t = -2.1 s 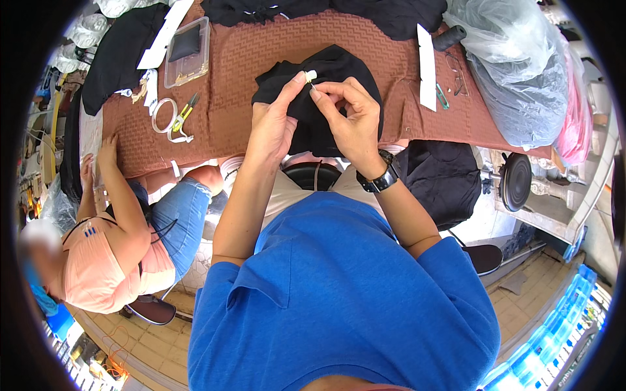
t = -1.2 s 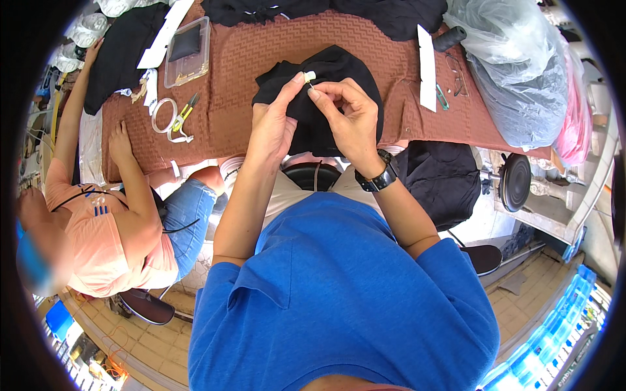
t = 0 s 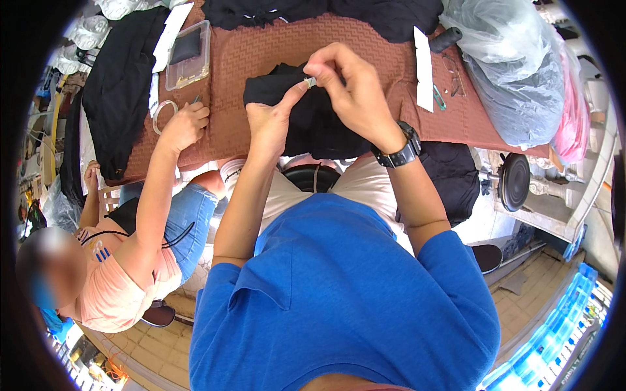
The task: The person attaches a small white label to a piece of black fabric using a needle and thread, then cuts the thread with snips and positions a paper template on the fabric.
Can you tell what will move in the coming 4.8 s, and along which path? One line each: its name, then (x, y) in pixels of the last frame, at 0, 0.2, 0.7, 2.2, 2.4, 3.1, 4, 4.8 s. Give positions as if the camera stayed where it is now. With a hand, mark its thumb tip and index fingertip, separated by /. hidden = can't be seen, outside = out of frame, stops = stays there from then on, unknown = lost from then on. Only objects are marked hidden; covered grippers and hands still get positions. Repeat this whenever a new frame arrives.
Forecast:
small white label: (310, 82) (294, 80) (298, 71) (303, 75) (299, 74) (296, 78) (299, 73) (302, 75)
left hand: (302, 83)/(301, 82) (290, 81)/(286, 86) (289, 76)/(294, 71) (293, 81)/(299, 81) (292, 81)/(298, 81) (290, 81)/(288, 90) (290, 80)/(296, 79) (291, 81)/(296, 81)
right hand: (312, 70)/(314, 66) (340, 59)/(337, 59) (307, 95)/(306, 90) (305, 91)/(305, 89) (306, 91)/(307, 91) (341, 47)/(338, 47) (306, 92)/(307, 84) (306, 88)/(307, 78)

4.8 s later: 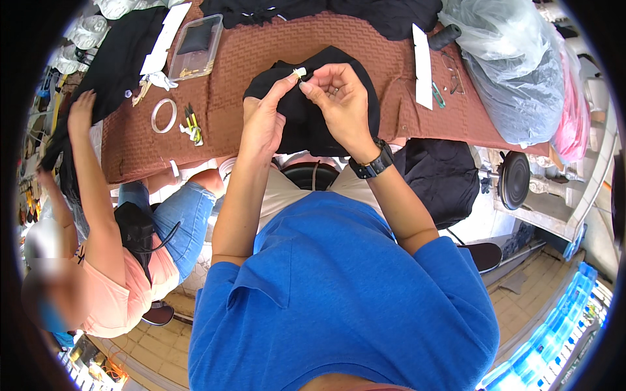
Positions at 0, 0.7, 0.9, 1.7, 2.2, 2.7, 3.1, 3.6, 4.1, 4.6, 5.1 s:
black fabric garment: (310, 106) (312, 106) (308, 104) (307, 103) (308, 103) (323, 98) (321, 93) (302, 110) (307, 111) (320, 101) (321, 102)
sewing needle with black thread: (302, 80) (307, 77) (308, 77) (304, 73) (302, 80) hidden hidden hidden (295, 60) (296, 69) (296, 76)
left hand: (290, 78)/(295, 79) (288, 68)/(285, 82) (289, 67)/(292, 71) (294, 73)/(292, 70) (296, 73)/(295, 73) (296, 68)/(298, 47) (251, 49)/(272, 61) (261, 91)/(283, 88) (288, 86)/(287, 79) (297, 82)/(288, 81) (290, 65)/(306, 67)
right hand: (304, 85)/(306, 75) (345, 45)/(345, 40) (316, 79)/(315, 71) (315, 81)/(313, 72) (311, 83)/(311, 80) (290, 26)/(285, 34) (284, 40)/(284, 31) (303, 93)/(303, 78) (296, 57)/(298, 55) (227, 173)/(224, 169) (250, 186)/(248, 179)

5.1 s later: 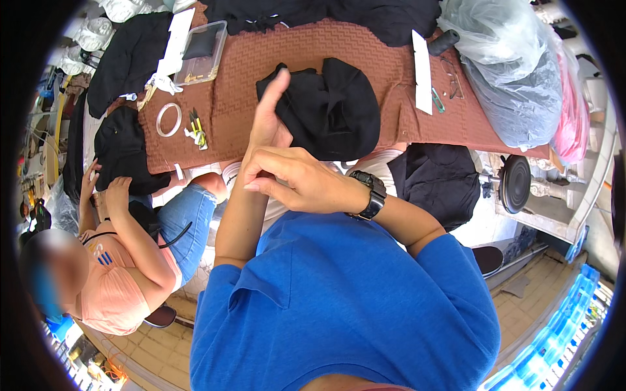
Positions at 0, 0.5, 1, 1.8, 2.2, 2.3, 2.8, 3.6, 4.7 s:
sewing needle with black thread: (298, 83) (299, 90) (300, 86) (301, 86) (299, 85) (299, 85) (297, 86) (297, 77) (303, 67)
right hand: (254, 188)/(252, 182) (299, 100)/(299, 95) (302, 97)/(301, 91) (302, 94)/(301, 92) (300, 93)/(298, 89) (300, 93)/(298, 89) (298, 94)/(297, 89) (306, 91)/(311, 86) (312, 87)/(317, 80)

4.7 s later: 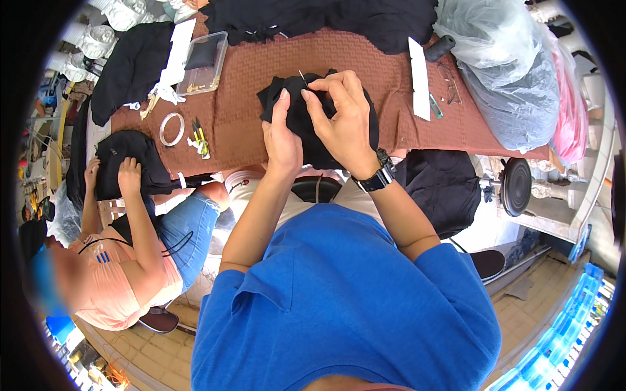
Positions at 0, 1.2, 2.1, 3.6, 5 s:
sewing needle with black thread: (302, 77) (314, 89) (299, 89) hidden (306, 86)
green thread snips: (435, 106) (435, 106) (435, 106) (435, 106) (451, 95)
left hand: (282, 93)/(293, 85) (312, 100)/(308, 95) (299, 97)/(294, 89) (306, 113)/(287, 97) (305, 87)/(297, 84)
right hand: (311, 97)/(316, 90) (326, 84)/(328, 81) (306, 114)/(313, 109) (334, 13)/(329, 22) (440, 101)/(446, 97)

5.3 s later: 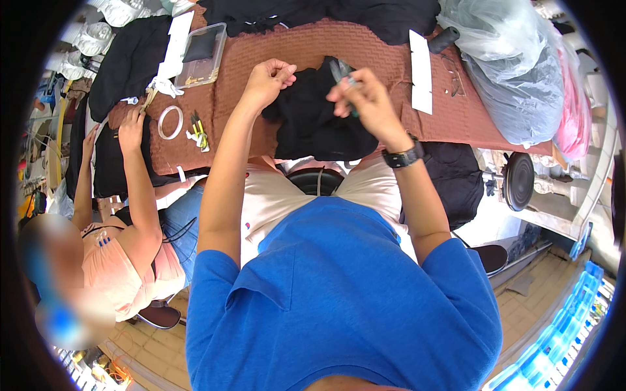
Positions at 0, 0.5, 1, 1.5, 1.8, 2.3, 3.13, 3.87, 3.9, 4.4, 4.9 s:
sewing needle with black thread: (303, 79) (297, 84) (291, 90) (289, 93) (290, 93) (309, 89) (353, 85) (397, 64) (388, 67) (338, 79) (336, 76)
green thread snips: (346, 86) (327, 90) (303, 117) (301, 116) (302, 115) (304, 118) (388, 85) stops
left hand: (294, 66)/(291, 72) (299, 77)/(294, 80) (280, 80)/(281, 86) (277, 84)/(279, 91) (279, 86)/(282, 92) (278, 86)/(282, 91) (291, 68)/(295, 76) (302, 56)/(318, 45) (311, 60)/(324, 46) (338, 102)/(344, 67) (324, 85)/(323, 80)
right hand: (344, 83)/(345, 80) (323, 88)/(325, 82) (307, 97)/(291, 119) (306, 92)/(293, 118) (304, 92)/(294, 117) (303, 93)/(295, 117) (364, 91)/(354, 105) (395, 73)/(390, 69) (388, 74)/(382, 68) (342, 89)/(335, 83) (340, 83)/(335, 79)

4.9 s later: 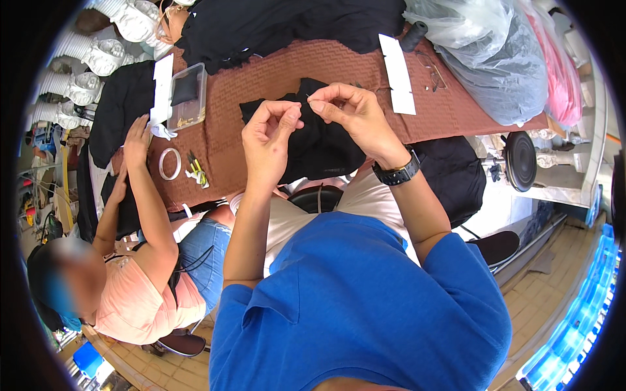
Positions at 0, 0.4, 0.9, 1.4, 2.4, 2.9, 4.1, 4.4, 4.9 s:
sewing needle with black thread: (308, 100) (303, 100) (305, 105) (304, 117) (306, 111) (307, 114) (299, 127) (301, 133) (313, 124)
left hand: (299, 111)/(297, 106) (297, 108)/(294, 106) (300, 114)/(298, 113) (300, 114)/(299, 116) (305, 117)/(304, 116) (285, 114)/(288, 116) (295, 118)/(293, 119) (300, 121)/(298, 123) (305, 127)/(306, 125)
right hand: (313, 106)/(309, 102) (309, 106)/(305, 102) (312, 116)/(311, 111) (312, 123)/(312, 118) (313, 116)/(308, 112) (311, 116)/(309, 110) (308, 129)/(307, 125) (311, 132)/(311, 128) (315, 128)/(314, 123)

